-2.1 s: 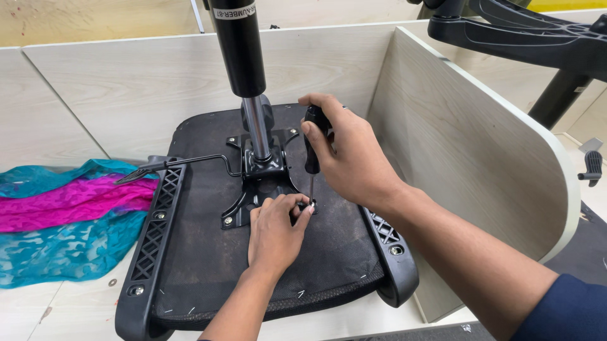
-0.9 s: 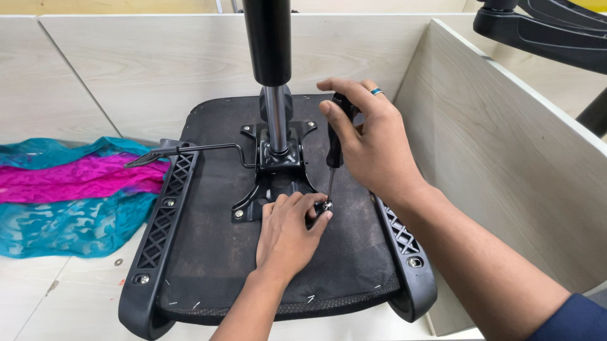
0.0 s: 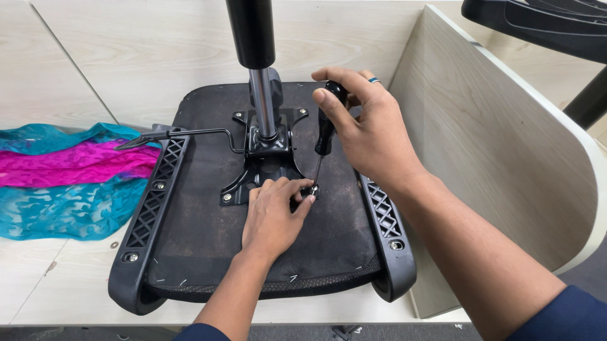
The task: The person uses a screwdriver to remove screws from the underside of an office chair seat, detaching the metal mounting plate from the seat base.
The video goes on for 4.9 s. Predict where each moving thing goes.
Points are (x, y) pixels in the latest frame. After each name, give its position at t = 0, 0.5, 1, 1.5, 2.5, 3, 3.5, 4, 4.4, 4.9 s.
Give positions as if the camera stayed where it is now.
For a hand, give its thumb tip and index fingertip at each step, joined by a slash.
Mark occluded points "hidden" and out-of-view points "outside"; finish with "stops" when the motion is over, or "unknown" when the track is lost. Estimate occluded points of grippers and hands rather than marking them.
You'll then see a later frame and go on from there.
black-handled screwdriver: (325, 135) (321, 134) (305, 137) (314, 136) (313, 150) (363, 143) (381, 166) (367, 187) (338, 207) (271, 236)
small metal screw: (314, 190) (312, 189) (311, 188) (313, 188) (357, 245) (357, 245) (353, 242) (309, 233) (251, 217) (211, 212)
left hand: (312, 200)/(312, 186) (310, 199)/(307, 189) (308, 198)/(307, 181) (308, 199)/(307, 186) (312, 199)/(309, 190) (324, 208)/(319, 193) (355, 249)/(355, 238) (308, 243)/(308, 237) (252, 227)/(249, 224) (204, 221)/(203, 217)
right hand: (316, 97)/(316, 75) (315, 97)/(309, 70) (292, 93)/(282, 66) (307, 98)/(300, 82) (301, 124)/(290, 99) (384, 99)/(380, 83) (413, 122)/(404, 117) (395, 132)/(384, 133) (339, 154)/(333, 158) (251, 179)/(250, 183)

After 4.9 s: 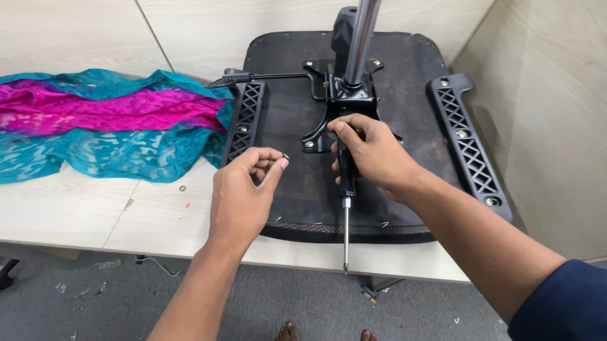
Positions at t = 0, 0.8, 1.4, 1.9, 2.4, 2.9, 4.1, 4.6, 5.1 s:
black-handled screwdriver: (347, 188) (300, 179) (304, 173) (307, 167) (303, 168) (304, 170) (371, 88) (359, 71) (355, 72)
small metal screw: (285, 157) (221, 163) (230, 191) (235, 195) (240, 197) hidden hidden hidden hidden
small metal screw: (309, 144) hidden hidden hidden hidden hidden hidden (328, 142) (327, 138)
left hand: (283, 164)/(281, 160) (224, 167)/(222, 160) (232, 193)/(231, 195) (237, 196)/(236, 198) (242, 198)/(237, 199) (235, 175)/(227, 171) (323, 160)/(324, 146) (329, 146)/(325, 140) (326, 144)/(322, 141)
right hand: (335, 124)/(327, 131) (285, 120)/(286, 125) (291, 108)/(291, 115) (292, 104)/(293, 114) (288, 105)/(288, 114) (290, 105)/(289, 110) (365, 64)/(392, 4) (343, 58)/outside (339, 48)/outside

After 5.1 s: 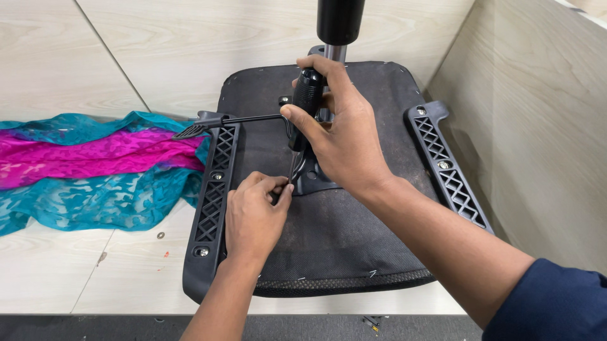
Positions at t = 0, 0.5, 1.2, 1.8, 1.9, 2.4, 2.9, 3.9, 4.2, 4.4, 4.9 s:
black-handled screwdriver: (301, 128) (290, 129) (295, 134) (302, 136) (296, 141) (293, 134) (280, 133) (300, 135) (291, 133) (285, 135) (295, 131)
right hand: (283, 110)/(299, 62) (270, 110)/(277, 67) (276, 94)/(306, 97) (281, 95)/(317, 109) (277, 105)/(304, 97) (279, 99)/(300, 83) (267, 87)/(276, 69) (298, 82)/(316, 92) (279, 89)/(299, 72) (266, 74)/(286, 74) (280, 84)/(312, 100)

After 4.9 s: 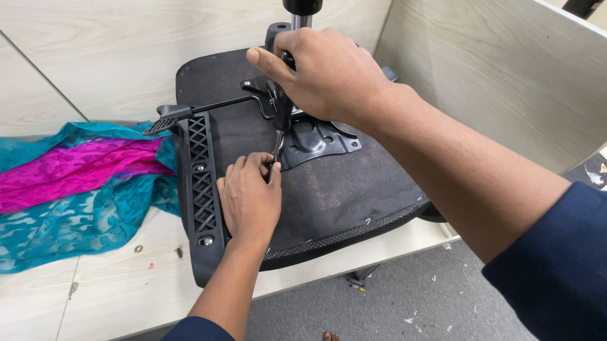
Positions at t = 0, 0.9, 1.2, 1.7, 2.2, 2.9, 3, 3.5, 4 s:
black-handled screwdriver: (284, 109) (288, 108) (286, 112) (294, 110) (284, 113) (273, 119) (274, 120) (274, 116) (280, 109)
right hand: (266, 62)/(295, 78) (276, 56)/(288, 60) (270, 65)/(289, 73) (283, 62)/(308, 78) (270, 65)/(278, 66) (239, 70)/(278, 82) (250, 64)/(265, 71) (250, 60)/(260, 60) (269, 68)/(272, 52)

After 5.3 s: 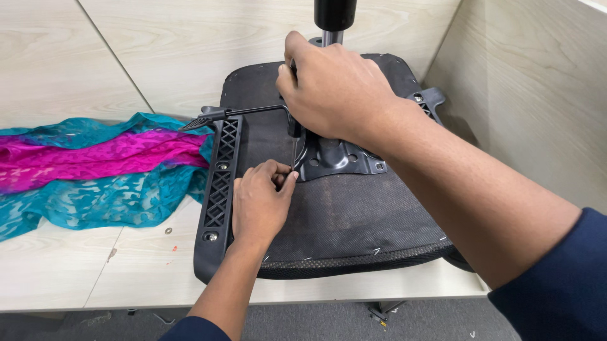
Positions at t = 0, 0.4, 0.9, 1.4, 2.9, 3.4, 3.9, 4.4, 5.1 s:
right hand: (286, 67)/(299, 67) (286, 77)/(299, 77) (296, 65)/(313, 75) (275, 73)/(304, 78) (281, 71)/(289, 74) (286, 72)/(298, 69) (286, 75)/(293, 73) (287, 68)/(299, 67) (286, 75)/(294, 72)

